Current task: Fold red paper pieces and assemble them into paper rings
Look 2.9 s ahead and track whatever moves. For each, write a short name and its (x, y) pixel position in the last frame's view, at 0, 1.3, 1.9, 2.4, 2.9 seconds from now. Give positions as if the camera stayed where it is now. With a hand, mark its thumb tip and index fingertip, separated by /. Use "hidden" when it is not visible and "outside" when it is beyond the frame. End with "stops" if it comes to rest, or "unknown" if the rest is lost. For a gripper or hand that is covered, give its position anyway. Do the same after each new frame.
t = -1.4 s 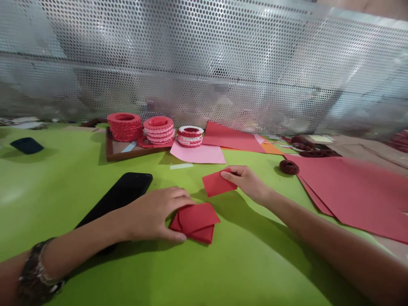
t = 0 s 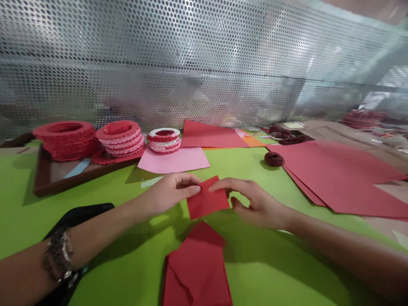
small red paper piece: (207, 198) (212, 200) (213, 199) (215, 201) (216, 202)
left hand: (202, 188)/(205, 191) (212, 198)/(205, 212) (212, 198)/(202, 214) (211, 200)/(202, 220) (213, 202)/(212, 213)
right hand: (236, 201)/(209, 193) (221, 186)/(225, 187) (215, 189)/(221, 202) (220, 183)/(225, 201) (214, 195)/(222, 212)

